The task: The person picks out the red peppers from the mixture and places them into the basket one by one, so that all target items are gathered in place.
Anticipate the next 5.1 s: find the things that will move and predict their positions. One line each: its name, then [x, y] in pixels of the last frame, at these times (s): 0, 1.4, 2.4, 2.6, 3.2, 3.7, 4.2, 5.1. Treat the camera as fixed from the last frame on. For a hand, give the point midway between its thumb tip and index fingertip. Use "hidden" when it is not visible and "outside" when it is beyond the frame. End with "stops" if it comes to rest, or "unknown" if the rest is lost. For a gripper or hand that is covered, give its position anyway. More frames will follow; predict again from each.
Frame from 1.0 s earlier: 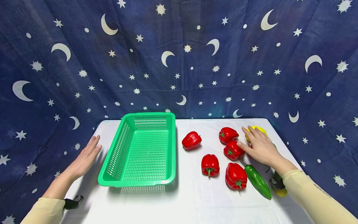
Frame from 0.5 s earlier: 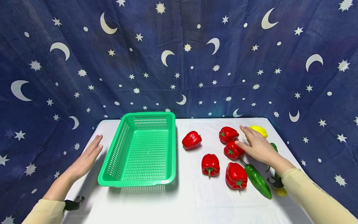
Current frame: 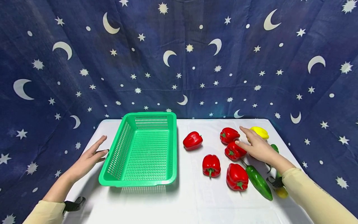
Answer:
red bell pepper: [229, 136] [229, 136] [229, 136] [229, 136] [228, 135] [228, 135] [228, 134] [220, 124]
left hand: [106, 144] [110, 152] [109, 157] [108, 158] [109, 158] stops
right hand: [240, 135] [234, 132] [232, 133] [232, 133] [230, 133] [229, 132] [228, 132] [220, 122]

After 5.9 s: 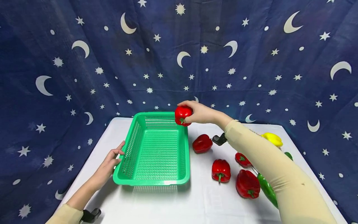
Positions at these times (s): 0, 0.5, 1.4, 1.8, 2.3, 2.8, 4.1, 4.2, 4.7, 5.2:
red bell pepper: [183, 116] [157, 117] [147, 129] [146, 131] stops
right hand: [183, 113] [158, 115] [146, 127] [147, 130] [147, 132] [154, 126] [220, 133] [228, 136] [249, 149] [251, 155]

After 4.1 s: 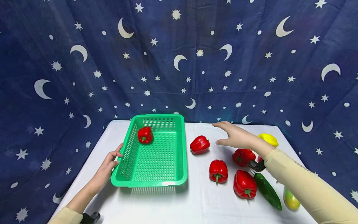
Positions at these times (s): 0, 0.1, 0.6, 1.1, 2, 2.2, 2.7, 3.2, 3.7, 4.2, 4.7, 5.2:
red bell pepper: [243, 157] [243, 157] [243, 157] [243, 157] [233, 152] [231, 151] [231, 151] [231, 151] [231, 151] [225, 139] [204, 128] [182, 124]
right hand: [216, 134] [224, 137] [245, 150] [247, 155] [234, 150] [233, 149] [235, 149] [234, 148] [233, 148] [228, 136] [207, 126] [184, 122]

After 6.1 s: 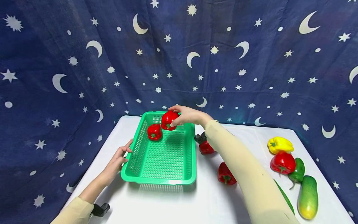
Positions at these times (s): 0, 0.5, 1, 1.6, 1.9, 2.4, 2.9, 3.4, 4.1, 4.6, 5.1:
red bell pepper: [170, 121] [167, 124] [167, 130] [168, 131] stops
right hand: [170, 118] [167, 121] [167, 127] [168, 129] [169, 131] [171, 130] [176, 121] [200, 126] [238, 139] [256, 143] [278, 153]

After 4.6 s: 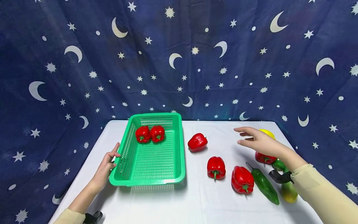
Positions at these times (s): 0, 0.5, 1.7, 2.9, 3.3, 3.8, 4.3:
red bell pepper: [266, 155] [266, 155] [261, 154] [245, 152] stops
right hand: [238, 137] [259, 145] [265, 154] [248, 152] stops

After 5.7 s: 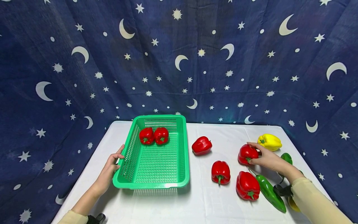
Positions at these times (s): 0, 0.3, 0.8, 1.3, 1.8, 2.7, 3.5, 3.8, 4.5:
red bell pepper: [248, 155] [247, 150] [240, 144] [232, 140] [221, 136] [196, 132] [177, 132] [168, 131] [148, 133]
right hand: [250, 154] [250, 149] [242, 142] [234, 138] [223, 134] [197, 130] [177, 130] [168, 128] [149, 130]

